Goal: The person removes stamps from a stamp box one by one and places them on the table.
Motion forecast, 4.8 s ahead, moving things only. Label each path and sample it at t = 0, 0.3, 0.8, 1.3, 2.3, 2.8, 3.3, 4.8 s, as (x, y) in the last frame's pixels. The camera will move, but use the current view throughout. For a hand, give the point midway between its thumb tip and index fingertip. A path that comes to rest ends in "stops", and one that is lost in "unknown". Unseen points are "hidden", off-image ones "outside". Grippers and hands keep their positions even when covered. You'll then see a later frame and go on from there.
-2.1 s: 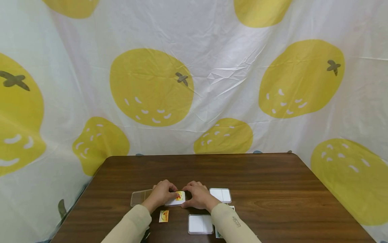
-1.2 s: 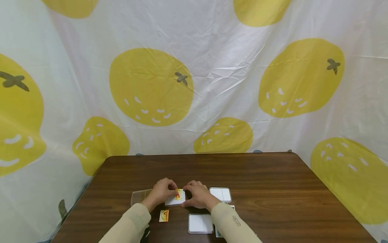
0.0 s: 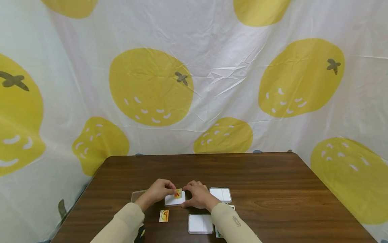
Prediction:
yellow-orange stamp: (178, 194) (176, 194) (174, 196) (173, 200) (174, 214) stops
left hand: (179, 188) (178, 189) (175, 190) (175, 194) (175, 208) (176, 208) (176, 207) (164, 193)

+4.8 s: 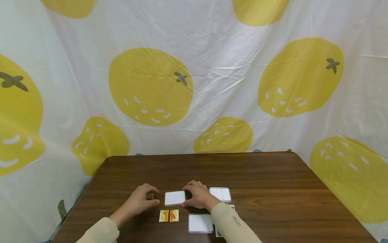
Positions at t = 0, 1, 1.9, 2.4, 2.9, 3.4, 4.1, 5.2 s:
clear plastic box lid: (149, 196) (142, 197) (142, 197) (141, 196) (147, 193) (153, 190) (164, 190) (168, 194)
left hand: (164, 193) (146, 190) (146, 193) (146, 193) (151, 190) (159, 187) (170, 187) (172, 191)
right hand: (185, 193) (184, 193) (184, 193) (184, 193) (185, 192) (185, 188) (180, 185) (181, 190)

